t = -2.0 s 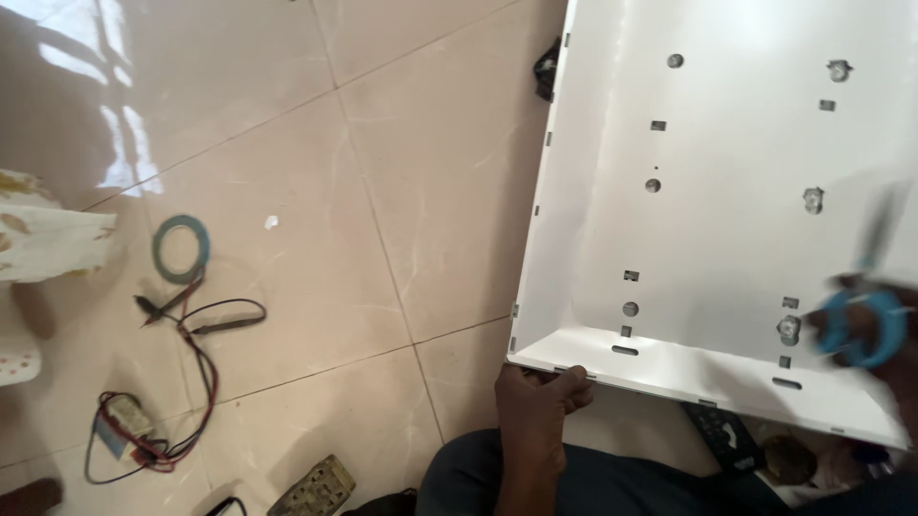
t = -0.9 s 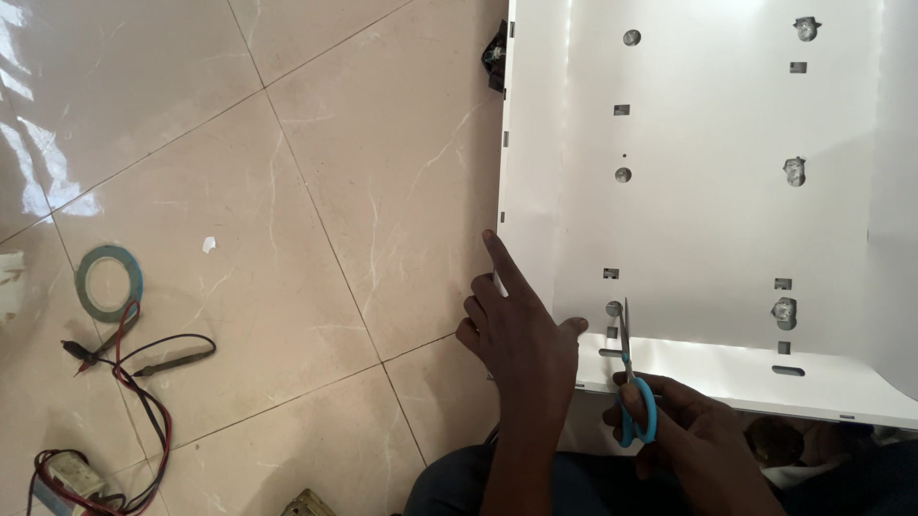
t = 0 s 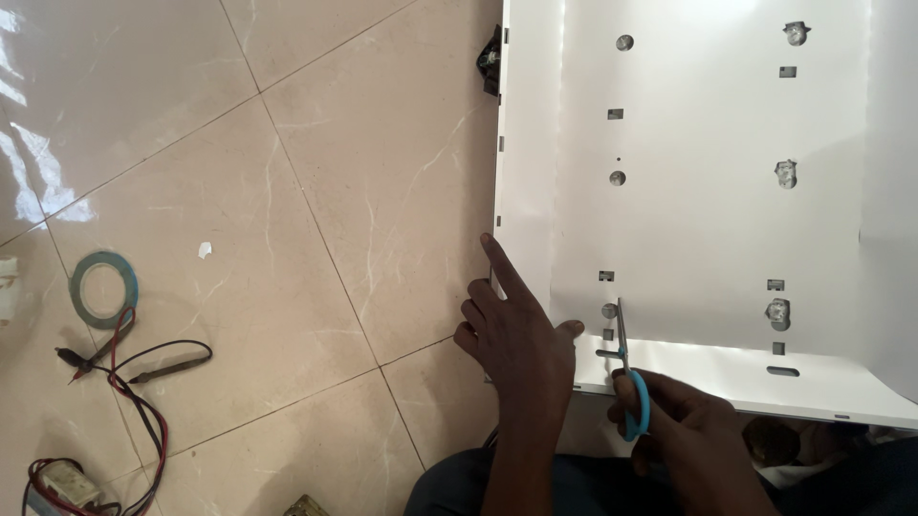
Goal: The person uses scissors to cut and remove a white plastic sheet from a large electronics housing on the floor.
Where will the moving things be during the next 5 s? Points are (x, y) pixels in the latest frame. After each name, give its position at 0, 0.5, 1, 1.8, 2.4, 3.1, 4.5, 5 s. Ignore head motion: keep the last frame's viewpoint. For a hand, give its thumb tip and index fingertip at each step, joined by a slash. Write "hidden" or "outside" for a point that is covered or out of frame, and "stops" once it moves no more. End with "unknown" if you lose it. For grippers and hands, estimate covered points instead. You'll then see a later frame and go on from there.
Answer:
blue-handled scissors: (627, 368) (634, 369) (634, 367) (637, 364) (644, 369) (651, 362) (697, 299) (675, 283)
left hand: (576, 328)/(478, 247) (577, 331)/(480, 246) (576, 329)/(480, 247) (576, 331)/(479, 248) (574, 330)/(478, 244) (554, 330)/(570, 273) (615, 308)/(593, 303) (598, 314)/(596, 299)
right hand: (621, 374)/(618, 390) (635, 373)/(633, 395) (638, 372)/(629, 391) (635, 369)/(637, 393) (648, 369)/(650, 396) (650, 368)/(659, 392) (752, 332)/(705, 287) (740, 297)/(679, 265)

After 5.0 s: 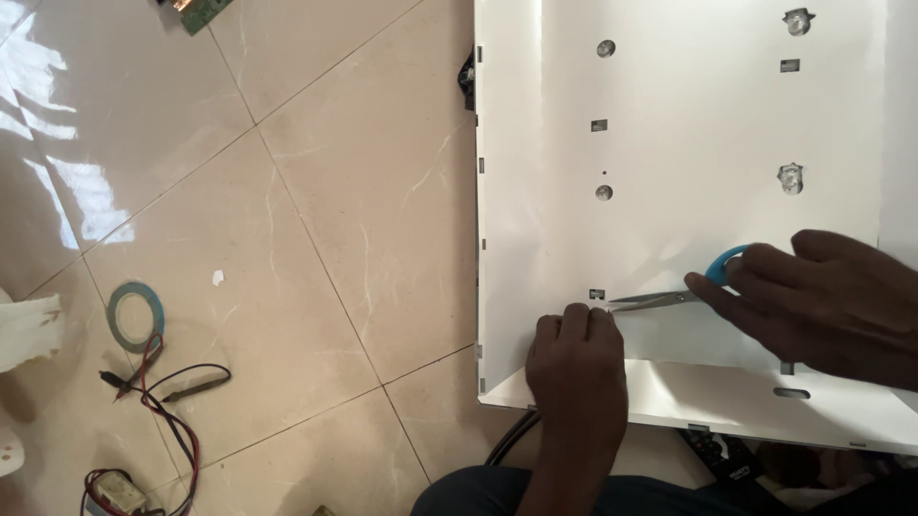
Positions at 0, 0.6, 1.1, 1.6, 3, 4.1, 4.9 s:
blue-handled scissors: (691, 294) (684, 294) (678, 304) (681, 319) (677, 309) (676, 271) (650, 402)
left hand: (601, 334)/(599, 318) (599, 331)/(598, 317) (601, 329)/(600, 317) (599, 331)/(598, 314) (600, 318)/(596, 318) (596, 319)/(593, 319) (601, 307)/(596, 308)
right hand: (763, 308)/(695, 275) (747, 313)/(688, 278) (747, 322)/(696, 285) (736, 347)/(703, 299) (742, 334)/(692, 289) (738, 285)/(686, 247) (650, 443)/(674, 404)

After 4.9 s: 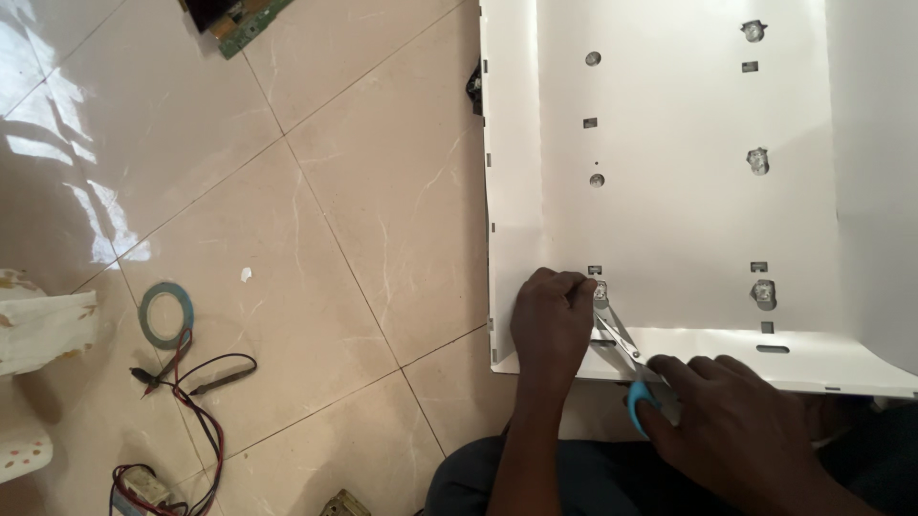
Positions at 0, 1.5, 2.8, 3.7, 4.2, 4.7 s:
blue-handled scissors: (640, 368) (617, 358) (607, 350) (654, 437) (631, 367) (650, 361)
left hand: (590, 284)/(586, 286) (582, 283)/(577, 293) (582, 286)/(576, 293) (435, 289)/(421, 284) (515, 269)/(486, 252) (601, 305)/(587, 295)
right hand: (641, 404)/(661, 370) (615, 388)/(628, 366) (604, 380)/(624, 370) (680, 477)/(678, 417) (627, 401)/(652, 379) (645, 393)/(673, 370)

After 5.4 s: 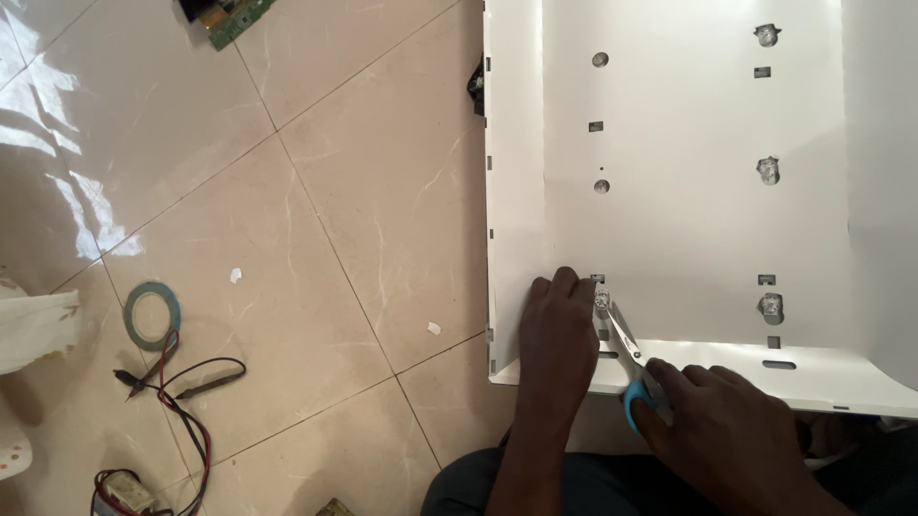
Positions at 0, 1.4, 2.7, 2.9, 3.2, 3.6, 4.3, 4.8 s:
blue-handled scissors: (637, 370) (666, 267) (634, 254) (636, 252) (640, 256) (637, 255) stops
right hand: (638, 406)/(655, 375) (727, 270)/(663, 253) (695, 251)/(636, 232) (694, 251)/(636, 234) (696, 257)/(633, 240) (697, 256)/(630, 238) (686, 251)/(628, 239) (679, 247)/(621, 238)

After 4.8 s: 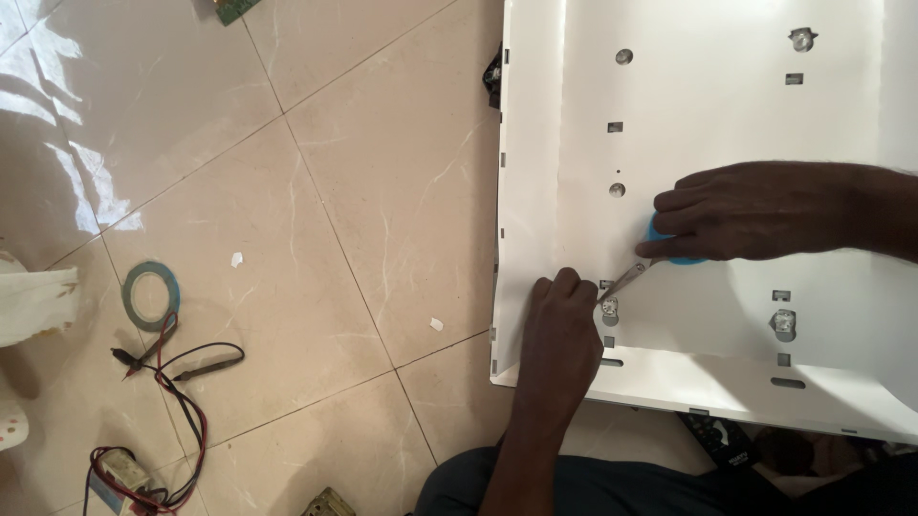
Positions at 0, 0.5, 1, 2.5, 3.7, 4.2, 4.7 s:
blue-handled scissors: (650, 258) (700, 266) (678, 308) (660, 343) (664, 341) outside outside
large housing lined with white sheet: (704, 181) (704, 181) (704, 181) (704, 181) (704, 181) (704, 181) (715, 126)
left hand: (579, 317)/(596, 304) (586, 312)/(593, 308) (589, 314)/(599, 301) (597, 295)/(601, 292) (593, 292)/(601, 288) (420, 292)/(403, 275) (513, 252)/(501, 244)
right hand: (700, 256)/(640, 243) (745, 304)/(689, 260) (691, 346)/(679, 280) (660, 388)/(672, 333) (687, 377)/(672, 326) (815, 291)/(819, 262) (906, 181)/(917, 158)

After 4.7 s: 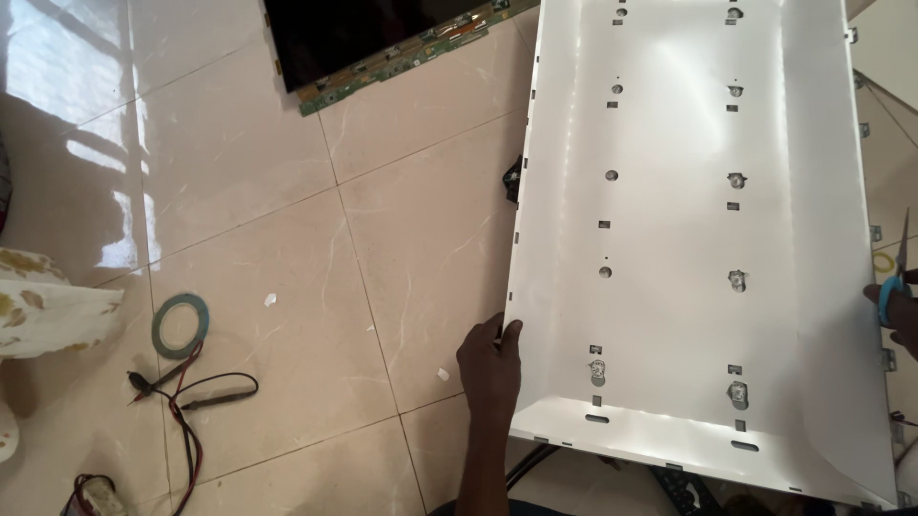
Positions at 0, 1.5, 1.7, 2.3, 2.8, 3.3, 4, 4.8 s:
blue-handled scissors: (899, 278) (671, 370) (655, 371) stops
large housing lined with white sheet: (677, 232) (685, 267) (692, 267) stops
left hand: (519, 322)/(508, 315) (571, 310)/(520, 277) (556, 309)/(530, 286) (551, 305)/(540, 290) stops
right hand: (822, 298)/(829, 284) (683, 380)/(665, 373) (661, 380)/(651, 395) (650, 382)/(645, 391) (645, 382)/(641, 385) (650, 377)/(641, 383) (652, 375)/(648, 386) (654, 384)/(655, 388)

